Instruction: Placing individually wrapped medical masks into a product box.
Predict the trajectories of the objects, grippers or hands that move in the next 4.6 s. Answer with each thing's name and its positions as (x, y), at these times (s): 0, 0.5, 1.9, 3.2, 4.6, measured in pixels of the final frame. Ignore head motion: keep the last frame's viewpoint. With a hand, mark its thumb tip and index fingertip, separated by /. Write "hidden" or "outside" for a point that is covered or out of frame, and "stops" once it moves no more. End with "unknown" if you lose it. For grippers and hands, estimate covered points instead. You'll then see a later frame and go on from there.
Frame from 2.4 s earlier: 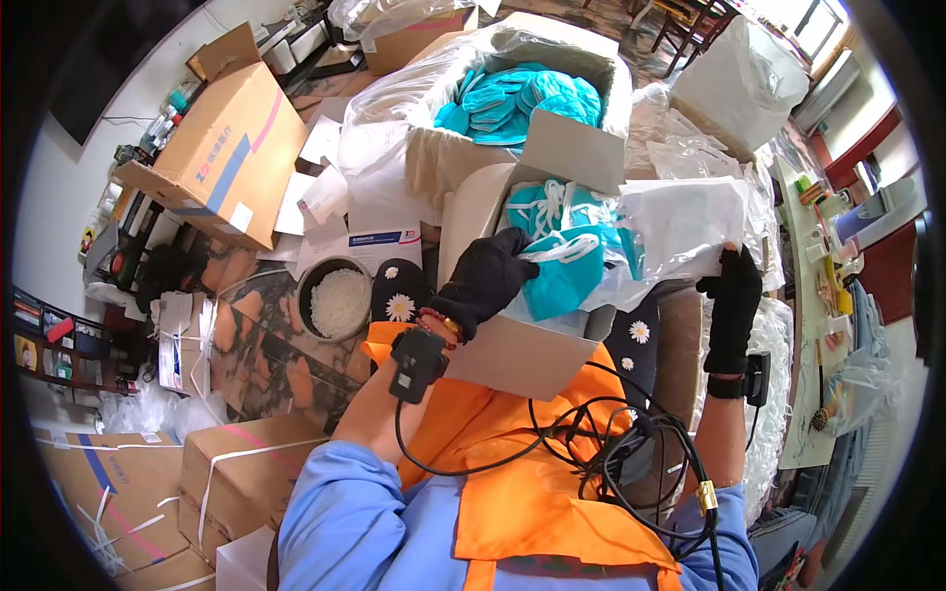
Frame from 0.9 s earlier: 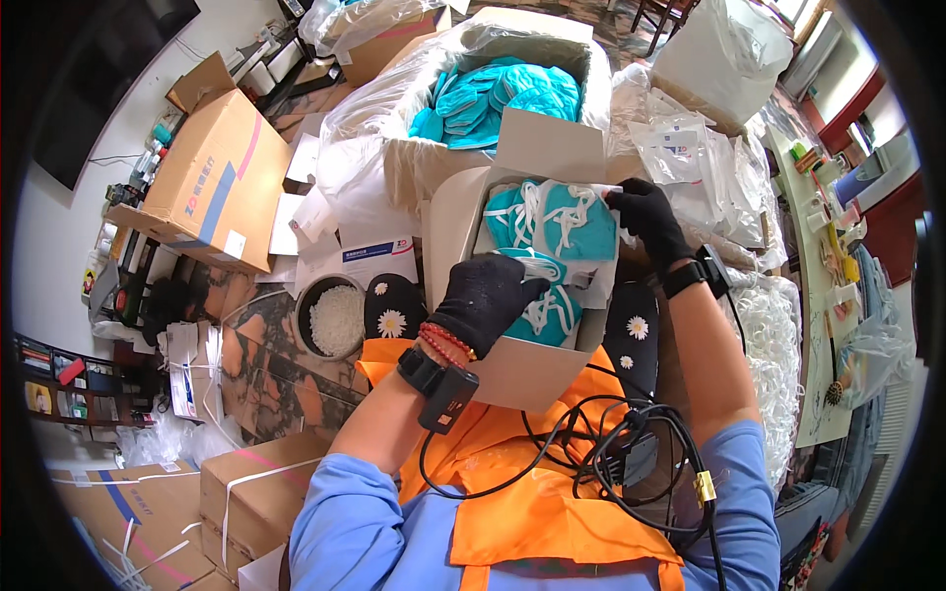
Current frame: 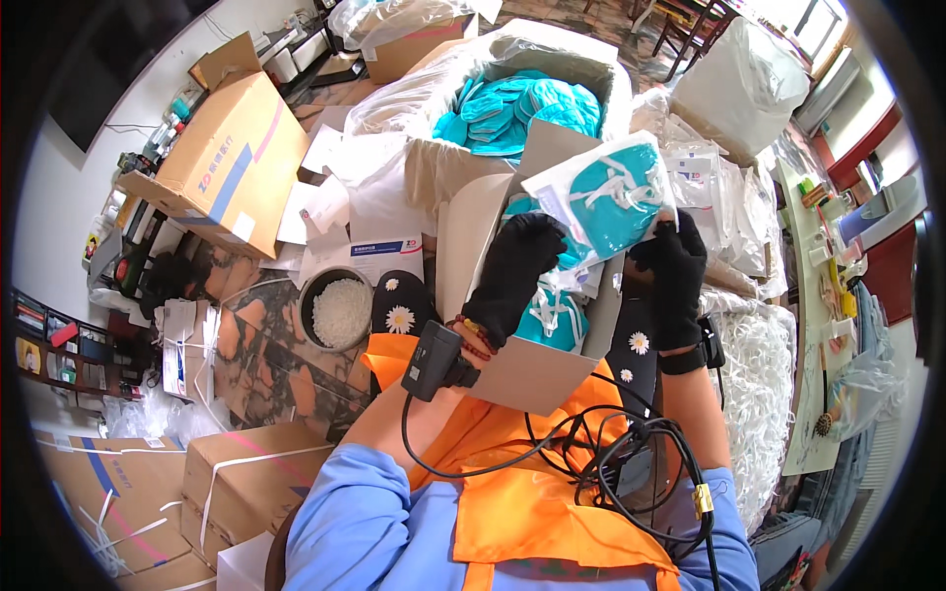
teal mask with white straps: (613, 197) (594, 213) (565, 270) (547, 285) (574, 228)
clear plastic mask wrapper: (602, 197) (584, 210) (691, 174) (717, 210) (717, 210)
left hand: (554, 239)/(559, 233) (550, 240)/(543, 221) (522, 294)/(525, 258) (502, 252)/(505, 269) (519, 267)/(513, 248)
right hand: (665, 216)/(654, 215) (640, 236)/(634, 233) (686, 211)/(695, 181) (516, 339)/(502, 327) (535, 290)/(529, 244)

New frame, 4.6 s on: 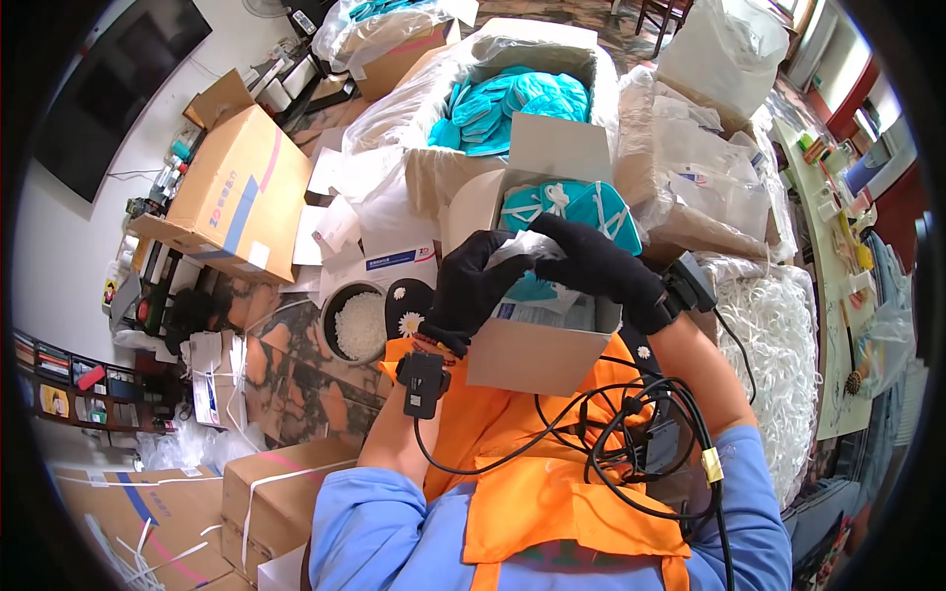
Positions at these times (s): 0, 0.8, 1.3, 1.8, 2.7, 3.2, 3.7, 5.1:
teal mask with white straps: (532, 278) (542, 296) (536, 305) (549, 300) (563, 243) (540, 270) (548, 288) (569, 309)
clear plastic mask wrapper: (529, 263) (551, 291) (546, 293) (540, 285) (574, 236) (599, 228) (662, 176) (682, 138)
left hand: (520, 257)/(513, 240) (527, 234)/(520, 237) (531, 227)/(530, 217) (486, 211)/(472, 198) (514, 235)/(501, 195) (543, 295)/(531, 215) (534, 270)/(529, 252) (554, 309)/(559, 295)
right hand: (540, 278)/(528, 234) (530, 248)/(529, 246) (536, 276)/(539, 276) (583, 292)/(593, 287) (648, 271)/(643, 254) (672, 227)/(669, 230) (721, 192)/(708, 205) (607, 258)/(596, 249)

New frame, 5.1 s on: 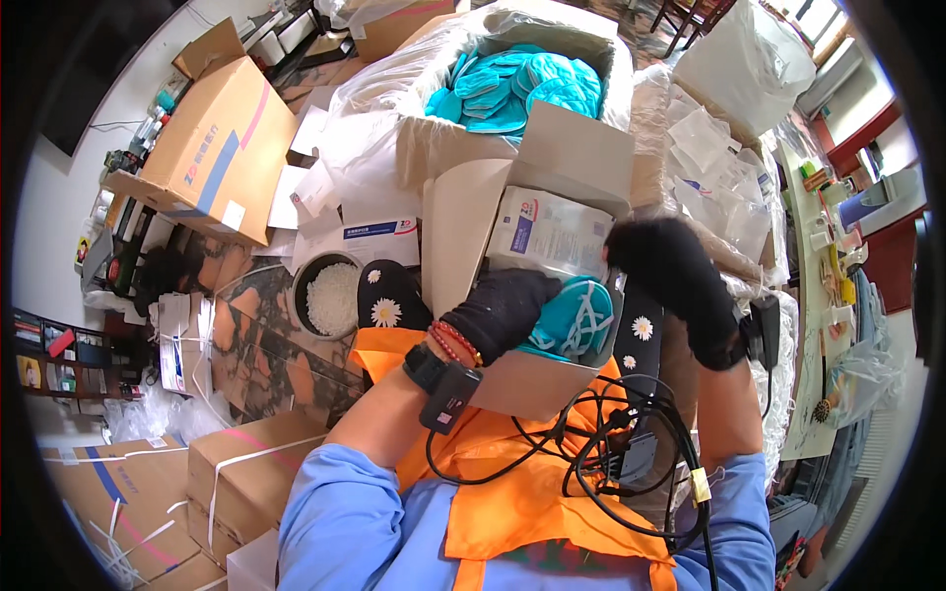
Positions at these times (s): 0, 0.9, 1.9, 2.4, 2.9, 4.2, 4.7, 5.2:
teal mask with white straps: (569, 318) (550, 308) stops
teal mask with white straps: (551, 236) (556, 241) (554, 257) (554, 265) (575, 241) (593, 205) (604, 211) (603, 215)
clear plastic mask wrapper: (551, 233) (548, 223) (526, 252) (541, 246) (576, 219) (591, 208) (598, 210) (598, 217)
left hand: (546, 309)/(551, 294) (549, 224)/(536, 199) (522, 185)/(518, 198) (491, 165)/(487, 171) (548, 231)/(539, 214) (545, 231)/(545, 217) (551, 226)/(548, 210) (551, 227)/(556, 217)
right hand: (612, 265)/(602, 254) (572, 221)/(567, 210) (545, 276)/(548, 268) (581, 255)/(587, 248) (586, 215)/(598, 174) (663, 226)/(661, 220) (649, 233)/(648, 231) (648, 245)/(643, 243)

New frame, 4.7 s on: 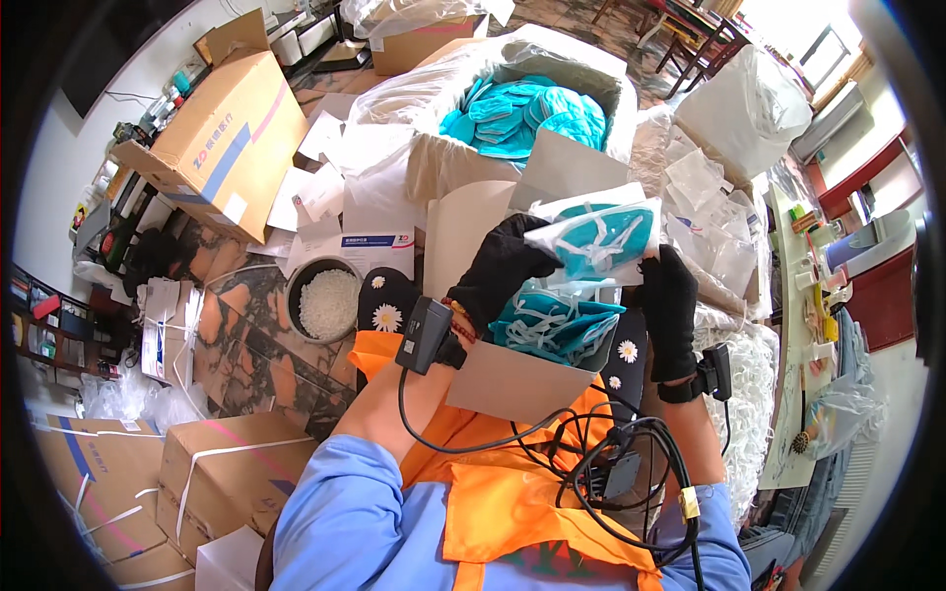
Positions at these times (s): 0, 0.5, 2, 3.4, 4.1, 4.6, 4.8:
teal mask with white straps: (603, 238) (602, 242) (672, 260) (615, 258) (604, 266) (586, 237) (551, 255)
clear plastic mask wrapper: (597, 236) (597, 243) (669, 260) (624, 282) (609, 301) (678, 255) (721, 224)
left hand: (553, 248)/(551, 234) (552, 250)/(557, 242) (530, 253)/(546, 218) (577, 264)/(575, 250) (575, 268)/(576, 249) (555, 241)/(553, 221) (524, 255)/(522, 243)
right hand: (642, 261)/(642, 259) (640, 272)/(636, 270) (697, 287)/(704, 268) (653, 285)/(650, 266) (641, 290)/(639, 271) (704, 283)/(699, 273) (738, 265)/(737, 258)

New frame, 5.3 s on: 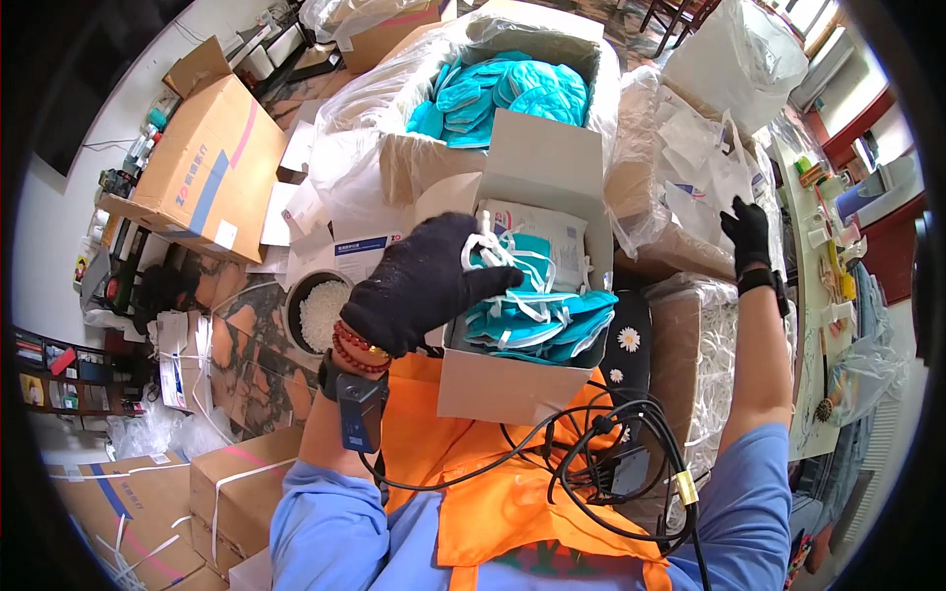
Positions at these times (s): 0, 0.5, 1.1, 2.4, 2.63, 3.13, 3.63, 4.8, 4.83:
teal mask with white straps: (514, 273) (566, 317) (541, 365) (511, 347) stops
teal mask in clear wrapper: (538, 241) (538, 241) (506, 269) (535, 267) (538, 277) (537, 289) (529, 295) (537, 283) (538, 283)
left hand: (508, 281)/(487, 229) (571, 333)/(559, 295) (556, 405)/(547, 388) (532, 232)/(524, 225) (542, 231)/(537, 231) (531, 223)/(528, 219) (517, 194)/(510, 194) (529, 254)/(521, 245) (531, 248)/(522, 241)
right hand: (732, 202)/(739, 194) (563, 259)/(554, 226) (532, 293)/(521, 248) (554, 247)/(553, 236) (554, 248)/(551, 243) (536, 283)/(544, 283) (560, 312)/(566, 309) (550, 260)/(555, 253) (550, 258)/(554, 253)

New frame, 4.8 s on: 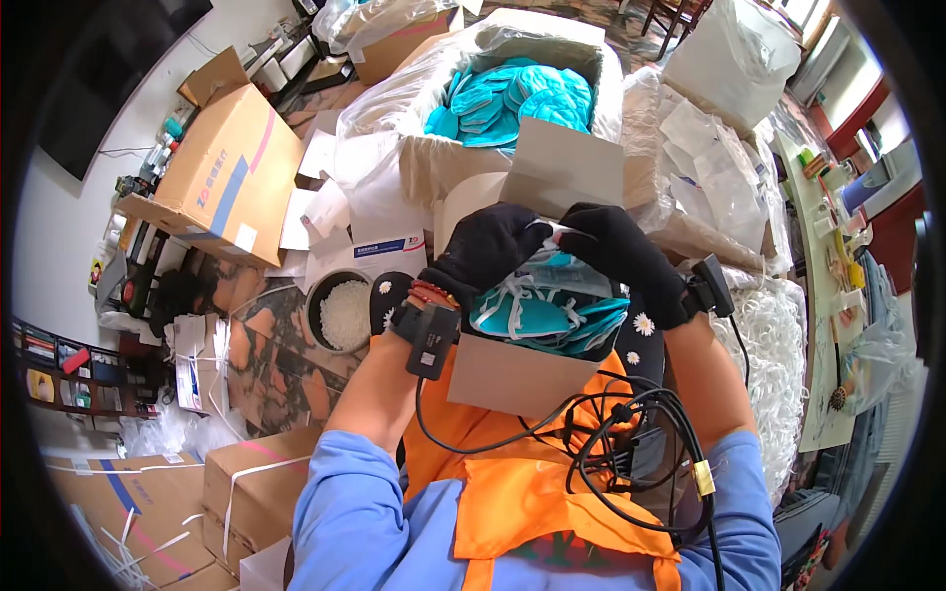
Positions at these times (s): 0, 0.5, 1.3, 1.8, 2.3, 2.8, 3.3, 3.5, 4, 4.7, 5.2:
teal mask in clear wrapper: (553, 257) (554, 253) (564, 253) (576, 211) (585, 211) (592, 216) (600, 224) (608, 230) (627, 224) (595, 244) (601, 230)
left hand: (544, 232)/(536, 228) (533, 208)/(529, 208) (560, 253)/(561, 203) (531, 219)/(539, 195) (555, 244)/(518, 182) (529, 233)/(518, 176) (552, 244)/(539, 193) (562, 244)/(555, 218) (567, 263)/(564, 237) (569, 257)/(571, 233) (550, 231)/(539, 211)
right hand: (563, 242)/(566, 239) (560, 264)/(551, 250) (575, 230)/(575, 212) (630, 223)/(633, 194) (634, 217)/(635, 218) (650, 243)/(649, 237) (665, 238)/(662, 227) (670, 231)/(666, 224) (690, 225)/(683, 217) (643, 244)/(638, 241) (650, 245)/(644, 241)

